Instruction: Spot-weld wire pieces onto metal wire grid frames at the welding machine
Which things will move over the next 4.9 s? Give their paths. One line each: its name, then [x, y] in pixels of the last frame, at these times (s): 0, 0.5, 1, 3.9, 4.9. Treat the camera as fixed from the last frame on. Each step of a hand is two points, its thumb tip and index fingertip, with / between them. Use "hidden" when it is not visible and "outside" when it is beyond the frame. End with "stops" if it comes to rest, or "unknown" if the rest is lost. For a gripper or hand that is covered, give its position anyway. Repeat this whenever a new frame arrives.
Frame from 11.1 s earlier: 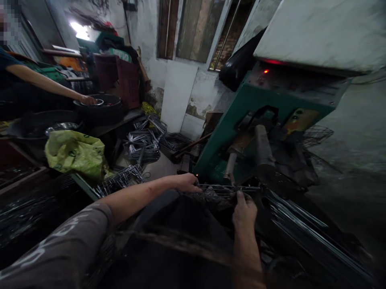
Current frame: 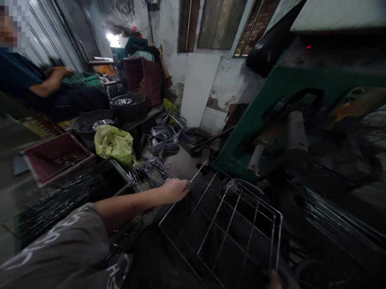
metal wire grid frame: [224, 229] [217, 232] [223, 231] [219, 238] [219, 230]
left hand: [189, 190]/[189, 185] [187, 189]/[187, 184] [187, 190]/[189, 179] [204, 177]/[210, 190] [201, 177]/[207, 188]

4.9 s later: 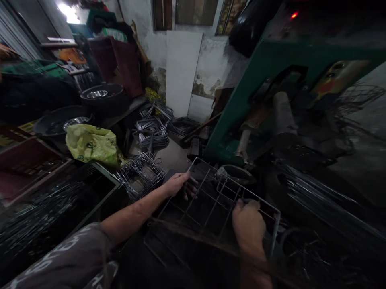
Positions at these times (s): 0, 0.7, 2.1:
metal wire grid frame: [212, 222] [210, 221] [220, 206]
small bent wire piece: [231, 191] [231, 189] [230, 177]
left hand: [190, 172]/[198, 182] [188, 174]/[195, 183] [188, 164]/[196, 172]
right hand: [240, 201]/[246, 203] [240, 200]/[239, 201] [241, 182]/[239, 184]

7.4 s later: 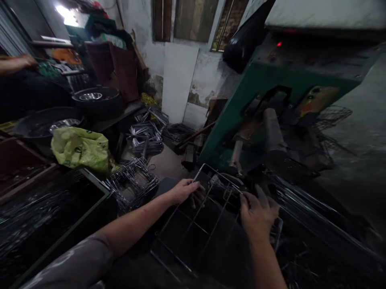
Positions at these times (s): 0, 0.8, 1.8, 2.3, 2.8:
metal wire grid frame: [216, 225] [217, 224] [220, 221] [233, 213] [237, 209]
small bent wire piece: [233, 194] [232, 194] [234, 194] [243, 185] [246, 181]
left hand: [200, 182]/[203, 189] [200, 183]/[203, 189] [203, 182]/[205, 189] [210, 176]/[213, 183] [215, 172]/[217, 179]
right hand: [242, 193]/[243, 192] [240, 193]/[239, 192] [241, 192]/[240, 191] [249, 185]/[247, 184] [252, 180]/[249, 180]

